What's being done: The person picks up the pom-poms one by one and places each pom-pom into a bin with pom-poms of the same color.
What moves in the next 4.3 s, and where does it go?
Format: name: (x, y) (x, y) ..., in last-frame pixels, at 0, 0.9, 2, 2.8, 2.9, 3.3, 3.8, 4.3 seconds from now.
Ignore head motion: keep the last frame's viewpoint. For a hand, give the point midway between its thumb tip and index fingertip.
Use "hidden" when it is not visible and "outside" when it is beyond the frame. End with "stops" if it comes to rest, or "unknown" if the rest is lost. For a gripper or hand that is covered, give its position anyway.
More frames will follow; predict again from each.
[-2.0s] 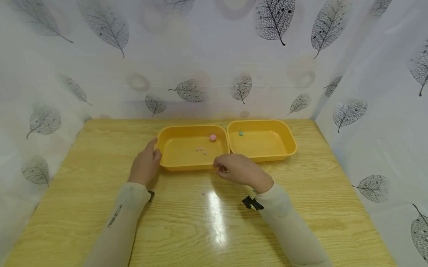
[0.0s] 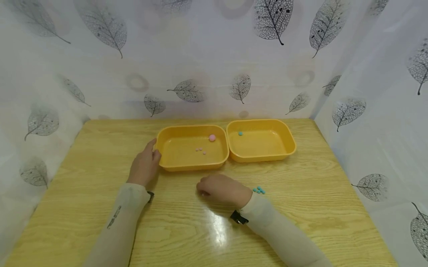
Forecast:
small pink pom-pom: hidden hidden (224, 148) (226, 152) (226, 153) (229, 150) (226, 151) (214, 147)
right hand: (204, 195) (211, 182) (225, 152) (226, 154) (227, 154) (229, 151) (226, 152) (213, 148)

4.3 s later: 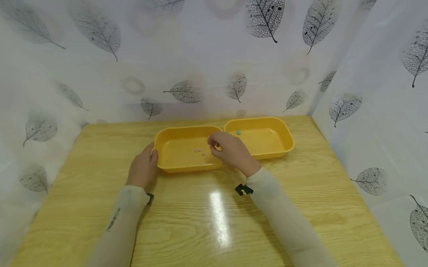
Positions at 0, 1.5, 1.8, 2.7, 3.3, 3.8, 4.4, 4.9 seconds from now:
yellow plastic bin: (190, 149) (190, 149) (190, 149) (190, 149) (190, 148) (184, 147) (174, 147) (174, 146)
small pink pom-pom: (210, 146) hidden hidden (201, 152) stops
left hand: (154, 145) (153, 145) (154, 145) (153, 145) (153, 145) (146, 144) (137, 143) (150, 143)
right hand: (210, 147) (196, 151) (198, 150) (241, 151) (242, 152) (245, 150) (242, 156) (238, 157)

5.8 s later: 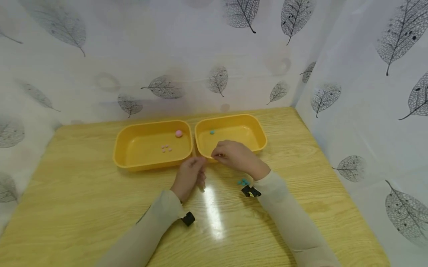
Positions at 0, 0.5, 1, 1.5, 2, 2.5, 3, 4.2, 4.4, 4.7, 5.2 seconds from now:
small blue pom-pom: hidden hidden hidden hidden hidden hidden (239, 153) (242, 142) stops
right hand: (214, 158) (237, 170) (248, 183) (247, 177) (243, 173) (245, 170) (240, 155) (241, 143) stops

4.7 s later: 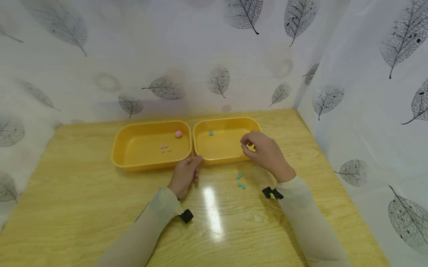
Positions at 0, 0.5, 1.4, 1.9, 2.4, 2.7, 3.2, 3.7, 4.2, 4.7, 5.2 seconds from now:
small blue pom-pom: (242, 144) (241, 144) (236, 131) hidden hidden hidden hidden (222, 141) stops
right hand: (242, 145) (242, 145) (235, 132) (227, 129) (225, 132) (224, 136) (224, 136) (237, 137) (239, 150) (241, 158) (241, 169)

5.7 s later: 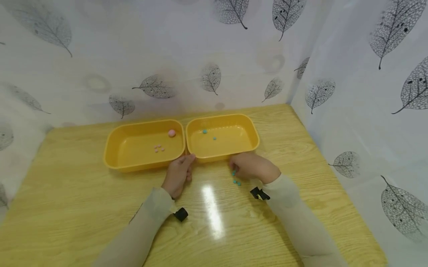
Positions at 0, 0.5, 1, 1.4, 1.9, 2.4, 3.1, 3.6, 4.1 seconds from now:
small blue pom-pom: (234, 171) (233, 173) hidden hidden hidden (233, 141) (235, 138) (234, 140) (228, 139)
right hand: (235, 173) (233, 176) (233, 175) (234, 172) (226, 169) (234, 142) (234, 139) (233, 141) (228, 139)

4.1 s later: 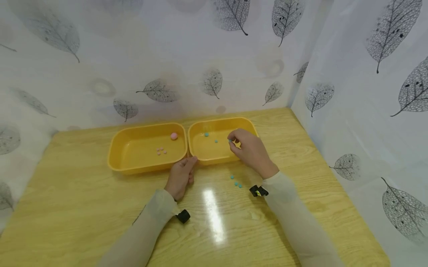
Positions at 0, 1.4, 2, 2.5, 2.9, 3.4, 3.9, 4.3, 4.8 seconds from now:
right hand: (230, 142) (227, 134) (226, 137) (233, 140) (231, 150) (232, 153) (234, 159) (231, 171) (232, 179)

